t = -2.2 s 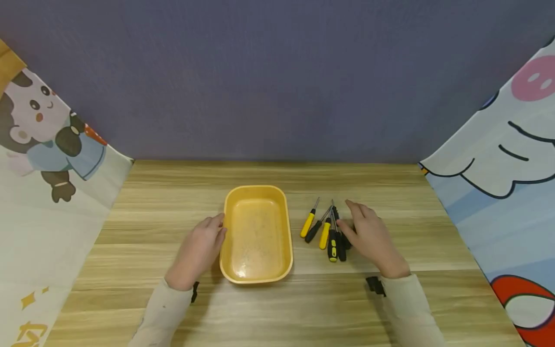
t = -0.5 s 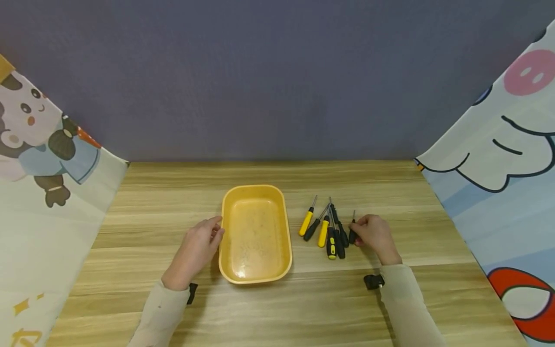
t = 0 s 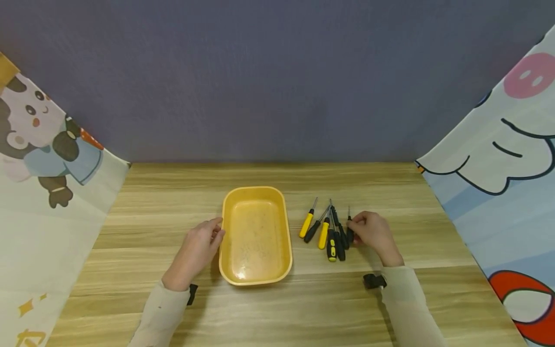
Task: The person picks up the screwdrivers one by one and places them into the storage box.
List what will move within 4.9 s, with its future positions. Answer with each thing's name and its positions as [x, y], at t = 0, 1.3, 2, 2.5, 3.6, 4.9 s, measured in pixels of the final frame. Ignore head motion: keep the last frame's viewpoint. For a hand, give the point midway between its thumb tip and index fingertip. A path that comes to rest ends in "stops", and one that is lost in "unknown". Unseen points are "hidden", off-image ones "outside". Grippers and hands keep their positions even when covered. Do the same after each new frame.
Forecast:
small black screwdriver: [350, 228] [258, 209] [238, 229] stops
right hand: [353, 225] [257, 205] [240, 228] [242, 226] [277, 217] [347, 226]

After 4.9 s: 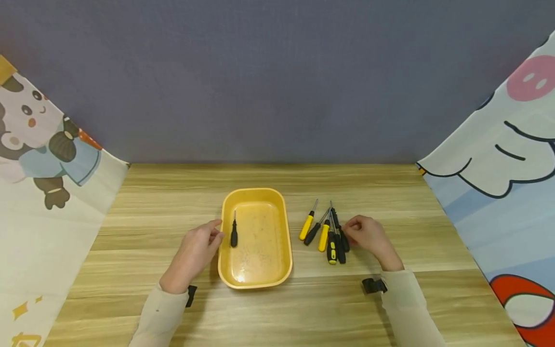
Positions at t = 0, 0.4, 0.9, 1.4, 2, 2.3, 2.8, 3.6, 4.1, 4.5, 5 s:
small black screwdriver: [343, 238] [344, 239] [345, 239] [345, 239] [342, 232] [331, 222] [293, 210] [246, 221] [239, 232] stops
right hand: [348, 229] [347, 233] [346, 234] [348, 234] [343, 224] [331, 216] [293, 202] [244, 216] [244, 224] [244, 221] [248, 217]

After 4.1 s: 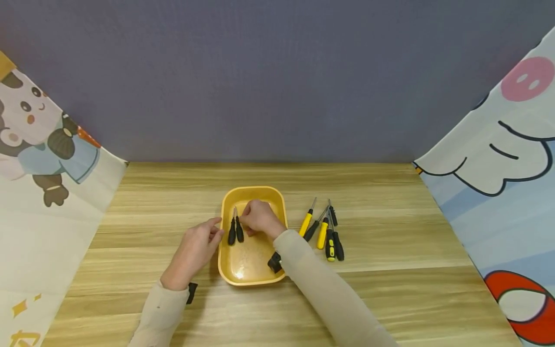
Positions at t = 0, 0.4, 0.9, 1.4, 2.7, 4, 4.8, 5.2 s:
long black screwdriver: [337, 241] [337, 241] [337, 241] [337, 241] [337, 241] [338, 242] [331, 232] [306, 220]
right hand: [243, 222] [244, 219] [247, 214] [271, 211] [342, 235] [341, 238] [333, 227] [307, 216]

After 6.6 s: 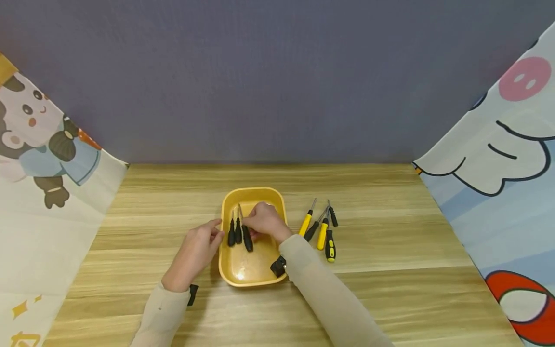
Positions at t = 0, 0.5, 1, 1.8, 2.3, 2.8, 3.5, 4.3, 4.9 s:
long black screwdriver: [245, 232] [259, 228] stops
large black and yellow screwdriver: [330, 240] [330, 240] [330, 240] [330, 240] [330, 240] [329, 240] [330, 240] [329, 235] [308, 214]
right hand: [247, 227] [246, 223] [257, 216] [312, 223] [334, 231] [334, 237] [333, 240] [332, 233] [310, 212]

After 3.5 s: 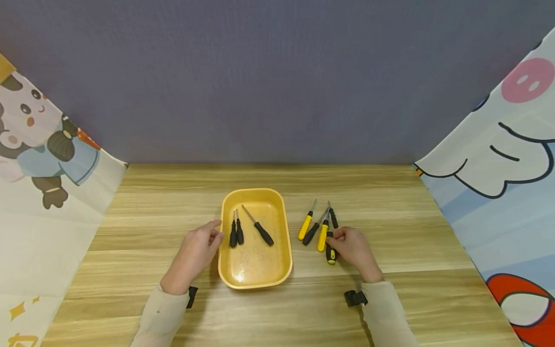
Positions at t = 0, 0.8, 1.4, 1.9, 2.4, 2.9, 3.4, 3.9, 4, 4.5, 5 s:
large black and yellow screwdriver: [330, 242] [330, 237] [309, 216] [270, 207] [248, 221] [244, 235] stops
right hand: [333, 242] [333, 235] [310, 214] [271, 205] [248, 222] [247, 235] [244, 229] [258, 218] [264, 218] [298, 218] [323, 228]

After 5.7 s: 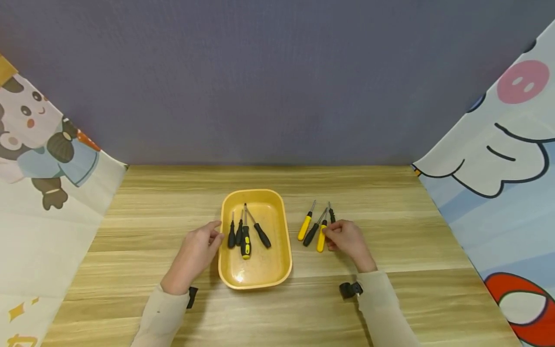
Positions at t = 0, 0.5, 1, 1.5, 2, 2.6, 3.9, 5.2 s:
yellow-handled screwdriver: [322, 233] [322, 233] [323, 234] [315, 227] [283, 211] [243, 223] [234, 231] [234, 231]
right hand: [328, 232] [326, 233] [328, 233] [318, 224] [284, 207] [244, 223] [242, 218] [322, 209]

